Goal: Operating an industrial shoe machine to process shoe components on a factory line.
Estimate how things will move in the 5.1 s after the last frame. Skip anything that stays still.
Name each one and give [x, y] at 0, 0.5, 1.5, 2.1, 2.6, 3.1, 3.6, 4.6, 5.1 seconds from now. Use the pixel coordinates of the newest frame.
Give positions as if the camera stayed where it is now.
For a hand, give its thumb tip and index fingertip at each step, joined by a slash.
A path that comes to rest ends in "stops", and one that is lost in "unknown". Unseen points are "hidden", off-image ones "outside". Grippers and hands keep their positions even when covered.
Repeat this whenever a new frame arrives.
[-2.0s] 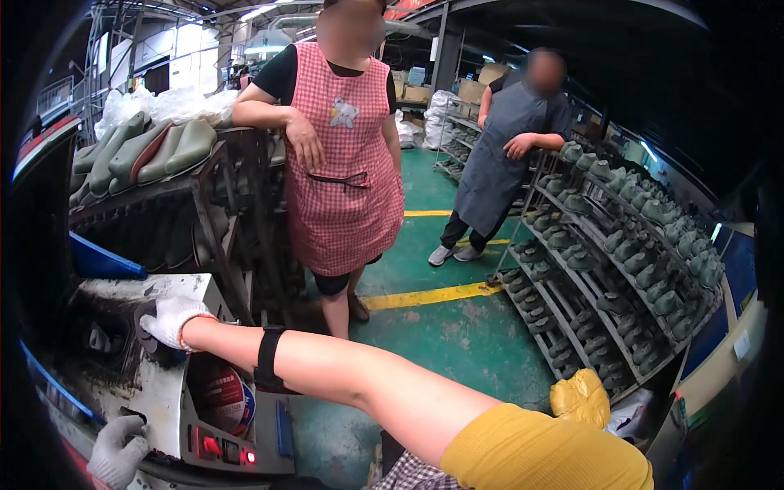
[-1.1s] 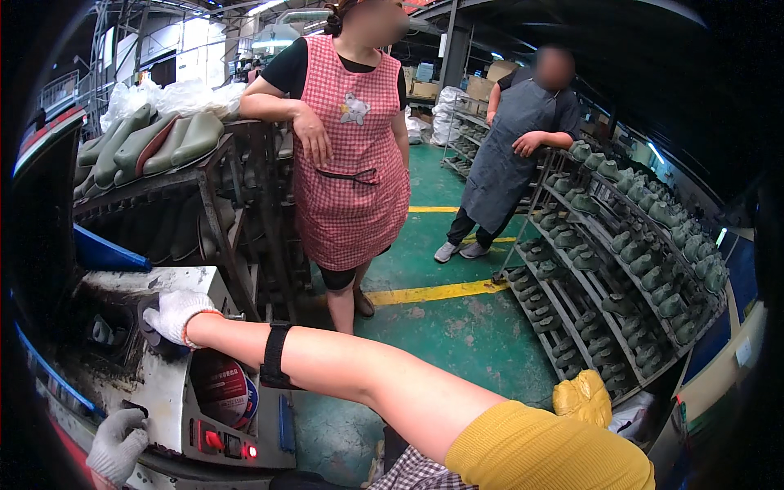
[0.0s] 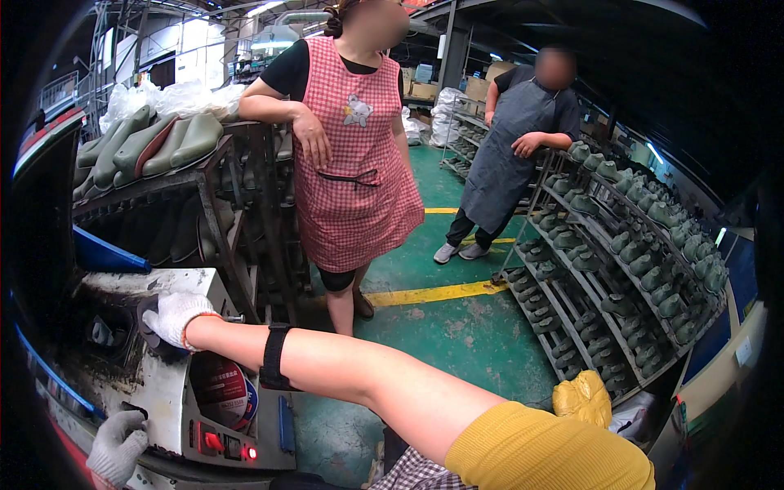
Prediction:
left hand: [141, 436]/[140, 421] [143, 435]/[140, 422] [143, 437]/[140, 422] [143, 438]/[139, 421] [144, 436]/[140, 423] [143, 438]/[139, 421] [143, 438]/[140, 422] [143, 442]/[141, 423] [156, 431]/[151, 411]
right hand: [147, 314]/[166, 307] [146, 314]/[165, 306] [147, 314]/[166, 309] [146, 314]/[166, 308] [147, 316]/[166, 309] [147, 315]/[166, 309] [147, 314]/[166, 309] [148, 314]/[168, 314] [154, 311]/[157, 292]

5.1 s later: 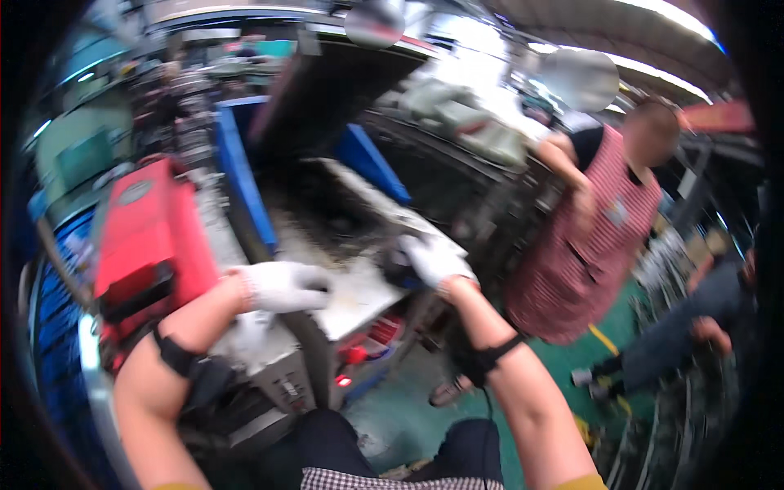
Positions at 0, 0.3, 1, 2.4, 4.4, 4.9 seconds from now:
red machine lid with black handle: [149, 245] [149, 245] [149, 245] [158, 240] [115, 171] [115, 171]
cam latch with tape-wrapped handle: hidden [159, 332] [159, 332] [161, 350] [165, 370] [165, 370]
left hand: [325, 306]/[327, 289] [334, 296]/[339, 272] [326, 289]/[325, 276] [139, 303]/[144, 272] [173, 449]/[164, 451] outside
right hand: [406, 237]/[411, 226] [416, 236]/[411, 233] [430, 239]/[432, 227] [171, 417]/[149, 359] [304, 401]/[293, 390] [232, 313]/[228, 291]

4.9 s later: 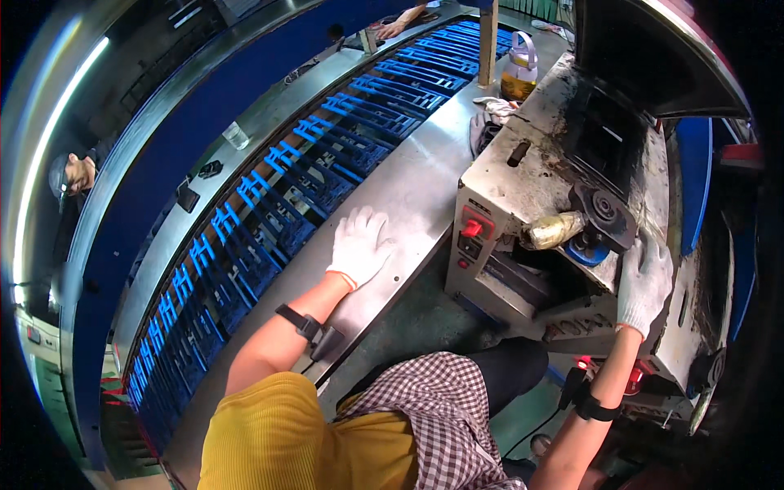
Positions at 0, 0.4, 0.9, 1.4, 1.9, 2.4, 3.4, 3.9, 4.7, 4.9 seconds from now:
left hand: [390, 243]/[384, 217] [385, 244]/[384, 222] [390, 256]/[402, 234] [396, 248]/[399, 230] [400, 246]/[401, 229] [398, 248]/[400, 230] [403, 254]/[407, 234] [404, 254]/[408, 236] unknown
right hand: [638, 247]/[649, 232] [630, 248]/[644, 234] [626, 246]/[637, 236] [623, 244]/[634, 236] [626, 243]/[632, 240] stops

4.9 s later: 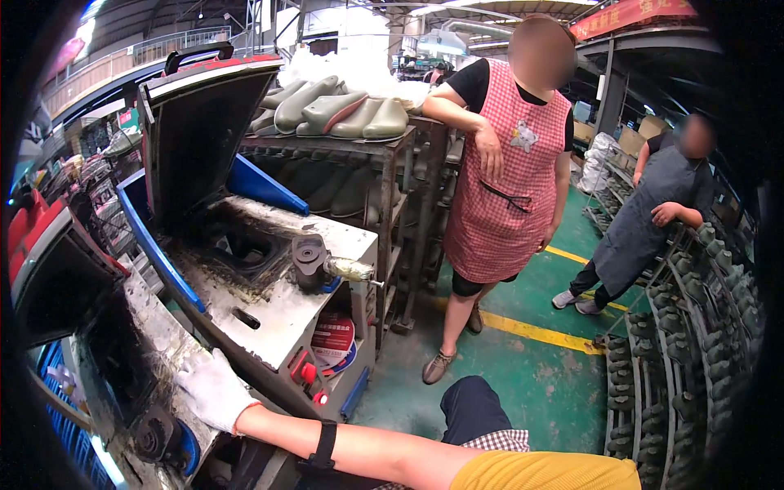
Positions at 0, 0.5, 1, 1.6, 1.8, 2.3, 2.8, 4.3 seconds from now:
left hand: outside outside outside [294, 409]/[286, 389] [262, 356]/[252, 338] [252, 338]/[241, 323] [248, 337]/[242, 325] [241, 332]/[237, 322]
right hand: [190, 393]/[189, 381] [190, 393]/[189, 382] [211, 419]/[203, 405] [415, 426]/[413, 425] [411, 430]/[408, 427] [403, 442]/[401, 437] stops

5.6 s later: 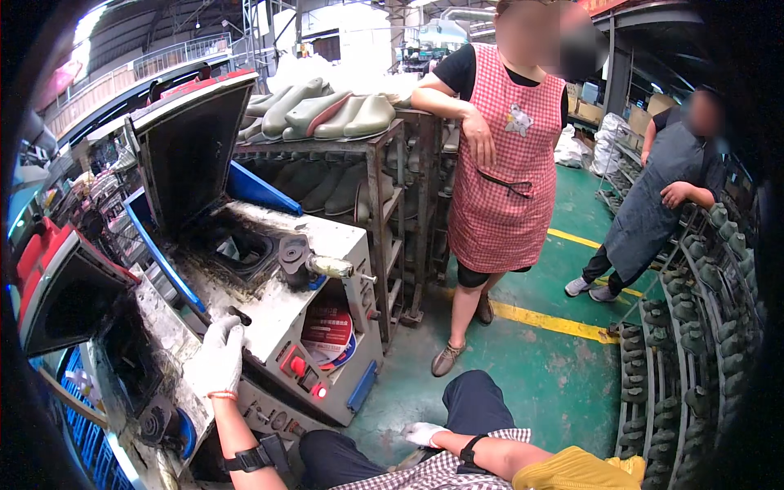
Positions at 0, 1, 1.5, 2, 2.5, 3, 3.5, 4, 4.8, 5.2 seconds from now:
left hand: [237, 329]/[234, 321] [236, 331]/[234, 323] [233, 330]/[231, 323] [232, 332]/[230, 323] [231, 331]/[230, 321] [237, 334]/[233, 323] [243, 335]/[236, 320] [243, 335]/[237, 322] [250, 346]/[241, 334] outside
right hand: [405, 437]/[405, 434] [402, 438]/[403, 434] [403, 438]/[401, 433] [403, 439]/[401, 432] [403, 439]/[401, 434] [404, 439]/[403, 433] [407, 438]/[402, 431] [408, 439]/[403, 433] [408, 439]/[407, 435] [415, 417]/[413, 415]

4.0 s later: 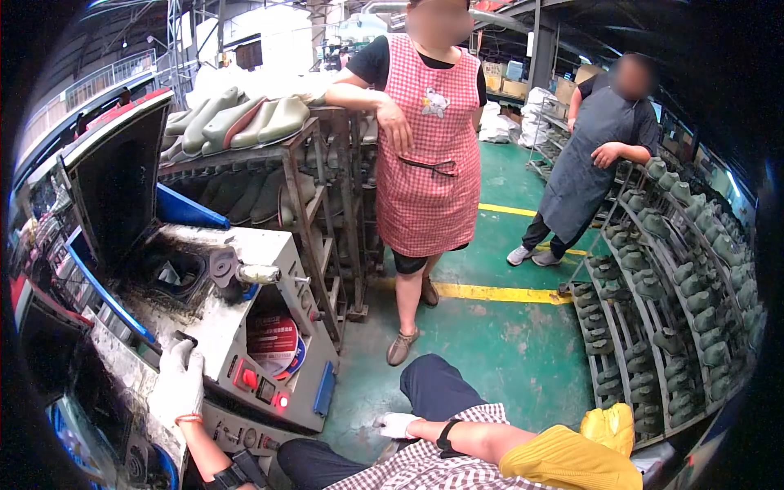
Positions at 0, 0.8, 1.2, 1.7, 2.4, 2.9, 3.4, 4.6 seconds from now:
red machine lid with black handle: [51, 337] [51, 337] [51, 337] [51, 337] [51, 337] [51, 337] hidden [93, 387]
left hand: [194, 358]/[186, 347] [202, 368]/[191, 358] outside unknown
right hand: [381, 432]/[375, 427] [381, 432]/[380, 429] [383, 409]/[381, 408] [382, 411]/[380, 410] outside/[132, 487] [77, 407]/[70, 373] [96, 436]/[86, 403] [243, 375]/[225, 374]

